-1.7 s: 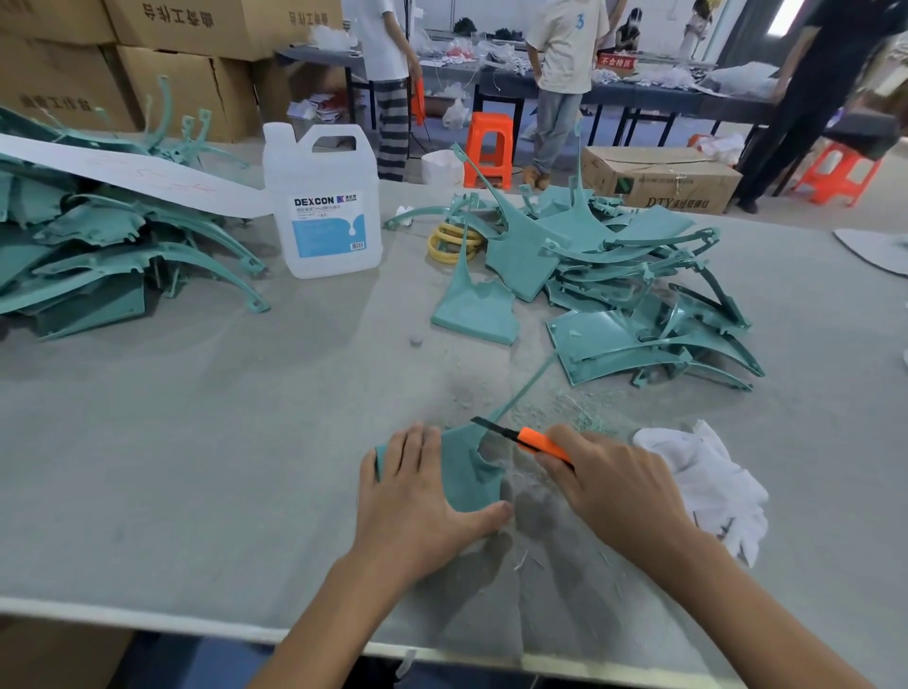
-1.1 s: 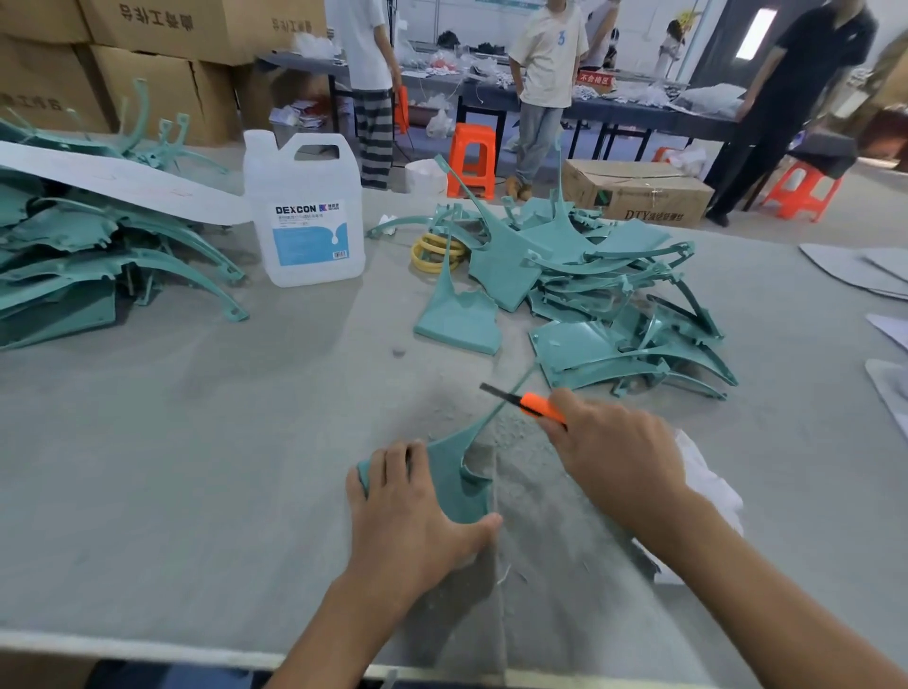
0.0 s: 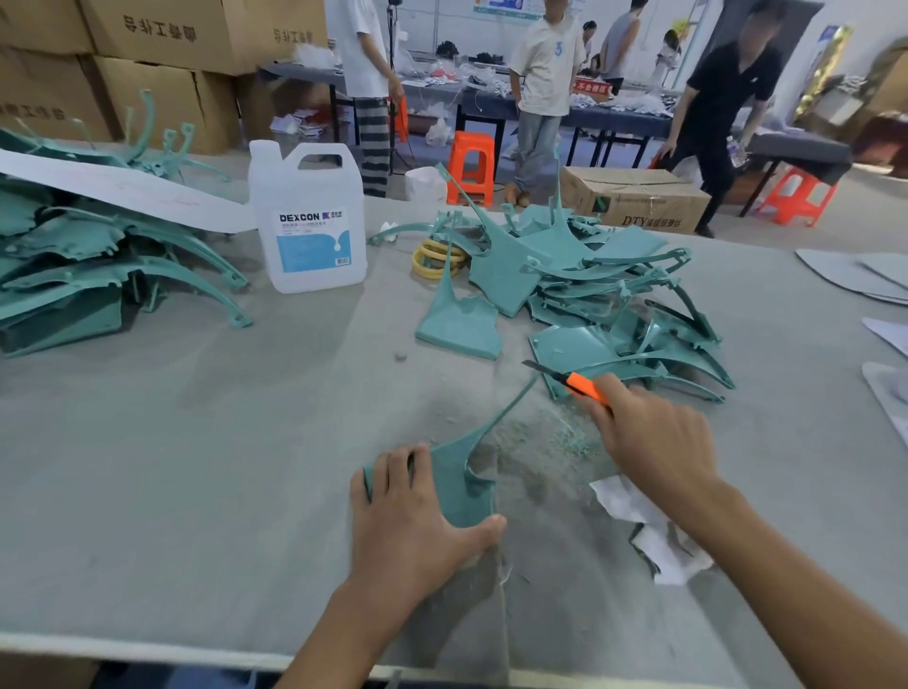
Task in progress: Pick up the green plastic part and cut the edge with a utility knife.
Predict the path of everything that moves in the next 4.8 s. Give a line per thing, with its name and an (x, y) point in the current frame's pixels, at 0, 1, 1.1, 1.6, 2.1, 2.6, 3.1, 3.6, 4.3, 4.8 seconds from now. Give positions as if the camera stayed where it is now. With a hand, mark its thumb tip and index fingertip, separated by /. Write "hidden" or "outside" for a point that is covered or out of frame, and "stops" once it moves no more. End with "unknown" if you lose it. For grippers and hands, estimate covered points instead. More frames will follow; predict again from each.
green plastic part with long curved arm: (454, 476) (350, 497) (326, 487) (257, 375) (309, 375) (297, 372) (302, 377) (302, 347) (366, 353) (376, 359)
orange and black utility knife: (586, 386) (573, 402) (574, 409) (525, 469) (476, 478) (474, 468) (490, 468) (494, 453) (478, 453) (475, 451)
left hand: (503, 516)/(425, 440) (533, 628)/(541, 603) (541, 592)/(541, 570) (411, 447)/(421, 447) (384, 451)/(396, 457) (380, 454)/(391, 454) (382, 453)/(394, 458) (388, 436)/(397, 436) (408, 410)/(416, 435) (410, 412)/(414, 438)
right hand: (577, 401)/(603, 404) (532, 405)/(528, 419) (535, 409)/(530, 425) (497, 447)/(499, 473) (470, 480)/(466, 454) (472, 472)/(464, 451) (488, 468)/(479, 448) (493, 453)/(479, 433) (483, 438)/(476, 451) (477, 434)/(470, 442)

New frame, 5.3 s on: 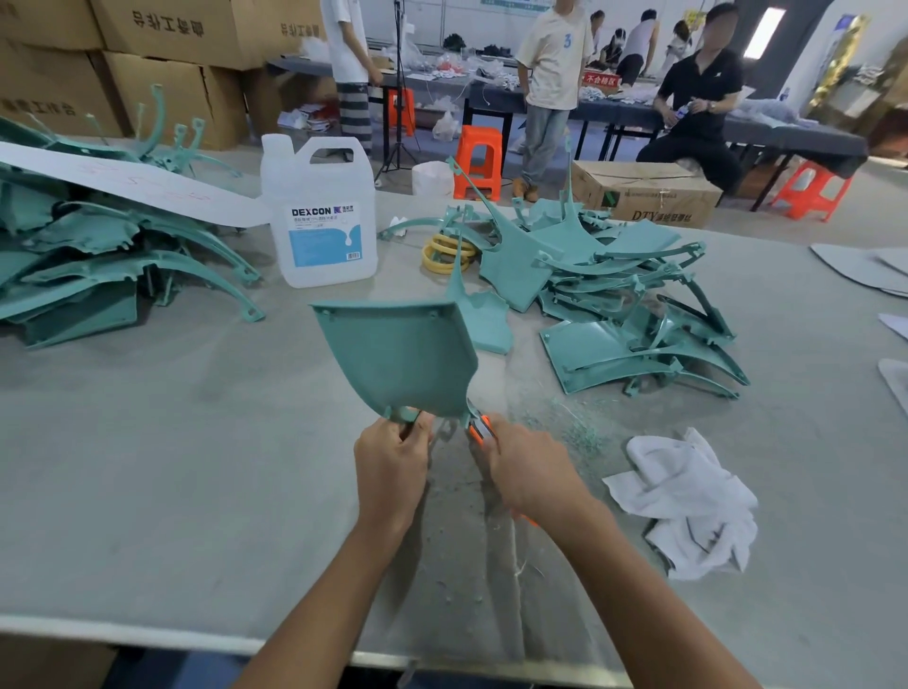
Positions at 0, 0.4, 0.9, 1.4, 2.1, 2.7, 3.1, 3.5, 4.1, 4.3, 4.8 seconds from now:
green plastic part with long curved arm: (404, 362) (341, 311) (341, 394) (366, 426) (407, 419) (424, 419) (418, 419) (415, 420) (400, 408) (400, 411) (407, 417)
orange and black utility knife: (487, 440) (527, 430) (510, 432) (612, 416) (496, 423) (494, 387) (548, 358) (495, 400) (492, 394) (517, 359) (484, 372)
left hand: (419, 413)/(420, 446) (423, 412)/(428, 413) (438, 393)/(435, 426) (340, 498)/(259, 463) (402, 445)/(388, 421) (393, 457)/(395, 400) (395, 454)/(393, 398) (392, 453)/(394, 399) (397, 429)/(385, 389) (400, 431)/(385, 391) (397, 440)/(389, 397)
right hand: (488, 433)/(486, 434) (517, 415)/(522, 437) (470, 462)/(487, 428) (567, 414)/(583, 398) (492, 440)/(496, 438) (492, 390)/(503, 397) (555, 361)/(564, 373) (490, 411)/(490, 420) (484, 393)/(500, 411) (508, 358)/(517, 377) (475, 372)/(481, 385)

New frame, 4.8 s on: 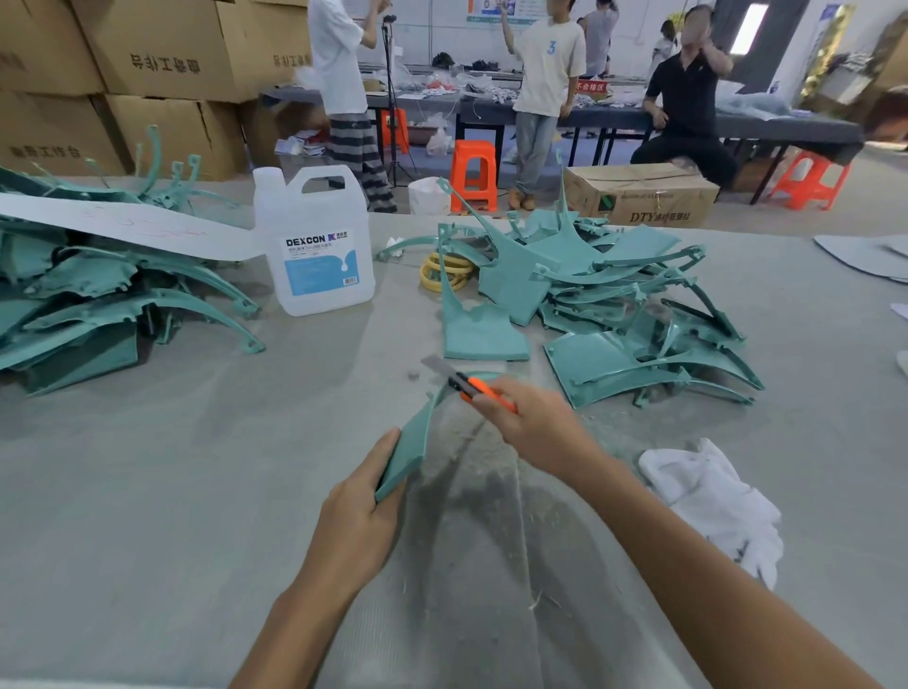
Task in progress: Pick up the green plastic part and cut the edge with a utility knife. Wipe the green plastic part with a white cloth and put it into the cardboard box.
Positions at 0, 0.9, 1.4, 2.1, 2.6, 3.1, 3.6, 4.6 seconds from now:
green plastic part with long curved arm: (410, 445) (420, 454) (418, 449) (437, 428) (445, 405) (443, 409) stops
orange and black utility knife: (487, 393) (477, 431) (550, 363) (524, 439) (547, 478) (546, 471) (532, 497) (538, 502)
left hand: (401, 469)/(391, 425) (404, 478)/(413, 429) (407, 487)/(398, 446) (432, 459)/(405, 392) (436, 331)/(415, 383) (435, 341)/(410, 390) stops
right hand: (477, 395)/(485, 407) (478, 429)/(495, 436) (539, 359)/(556, 381) (485, 431)/(476, 423) (520, 459)/(518, 475) (514, 424)/(498, 400) (506, 459)/(495, 477) (519, 470)/(505, 467)

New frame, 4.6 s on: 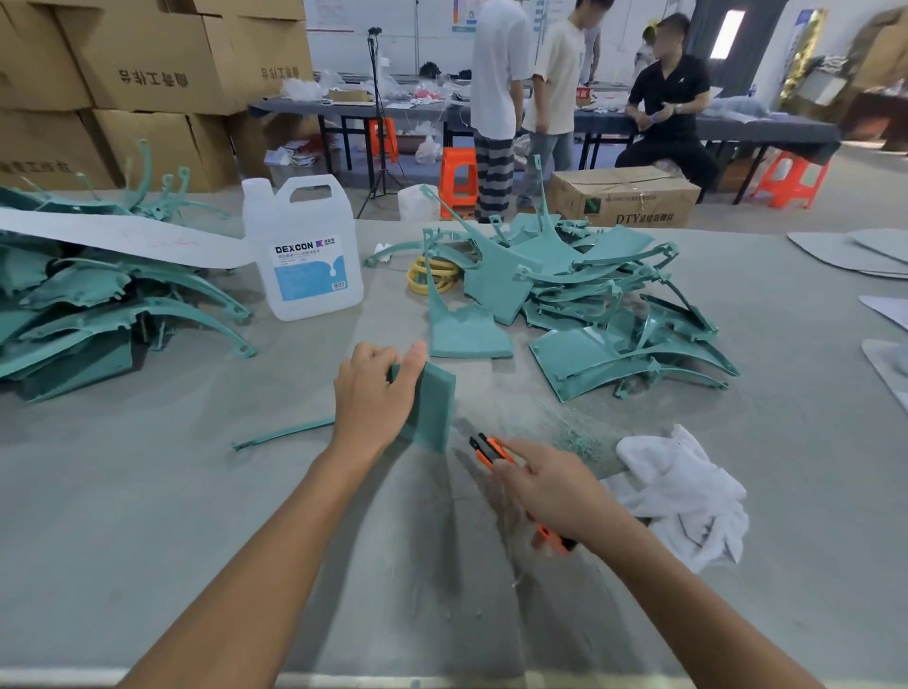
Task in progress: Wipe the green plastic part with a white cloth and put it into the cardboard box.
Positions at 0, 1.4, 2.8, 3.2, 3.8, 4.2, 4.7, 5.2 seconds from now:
green plastic part with long curved arm: (426, 405) (402, 442) hidden hidden (387, 444) (476, 552) (335, 495) hidden
orange and black utility knife: (511, 480) (566, 492) stops
white cloth: (684, 494) (479, 443) (427, 463) (414, 467) (429, 471) (454, 367) (507, 497) hidden
left hand: (416, 344)/(391, 389) (374, 456)/(390, 424) unknown
right hand: (501, 458)/(488, 456) (464, 430)/(475, 416) (422, 432)/(424, 414) (404, 481)/(397, 442) (433, 436)/(430, 416) (456, 333)/(460, 317) (502, 477)/(501, 466) unknown

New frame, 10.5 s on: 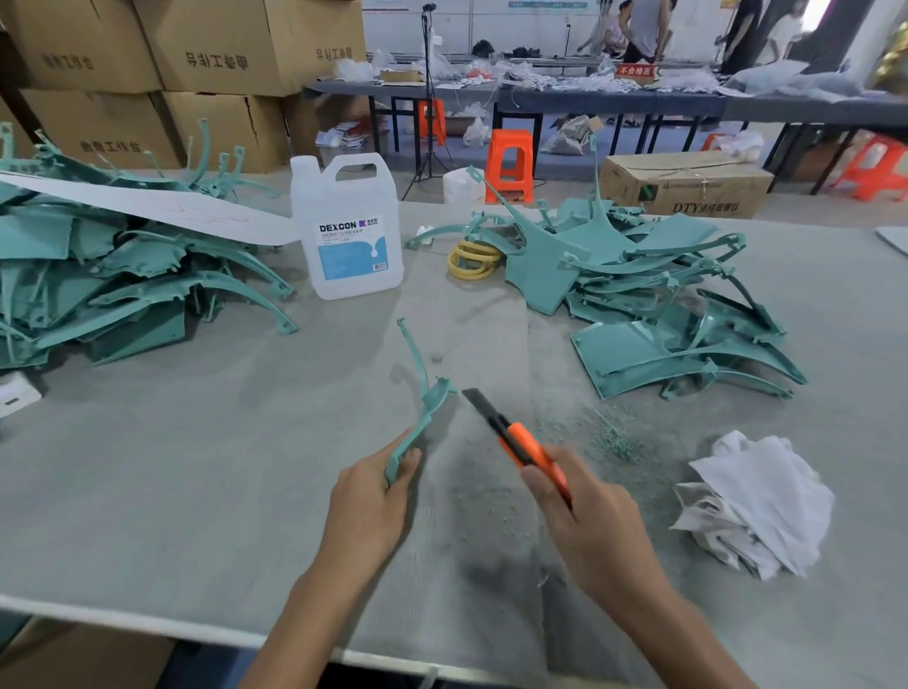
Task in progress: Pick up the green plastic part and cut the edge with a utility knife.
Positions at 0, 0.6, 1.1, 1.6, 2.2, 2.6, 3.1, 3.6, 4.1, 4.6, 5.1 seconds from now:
green plastic part with long curved arm: (427, 412) (415, 414) (448, 455) (475, 454) (471, 486) (479, 478) (475, 483) (474, 478) (482, 463) (454, 468) (456, 469)
orange and black utility knife: (526, 446) (482, 434) (567, 414) (585, 399) (591, 493) (584, 521) (575, 501) (575, 504) (593, 484) (547, 512) (543, 505)
left hand: (409, 447)/(405, 462) (412, 440)/(409, 477) (461, 483)/(452, 440) (448, 462)/(454, 442) (498, 568)/(459, 510) (513, 522)/(465, 435) (514, 525)/(468, 436) (515, 527)/(465, 433) (517, 503)/(480, 444) (473, 526)/(446, 438) (480, 520)/(447, 438)
right hand: (529, 473)/(531, 468) (486, 458)/(496, 456) (543, 410)/(550, 421) (548, 414)/(567, 405) (608, 519)/(620, 520) (594, 534)/(616, 532) (588, 512)/(607, 513) (586, 518)/(607, 516) (599, 511)/(594, 496) (558, 525)/(562, 514) (554, 522)/(553, 491)

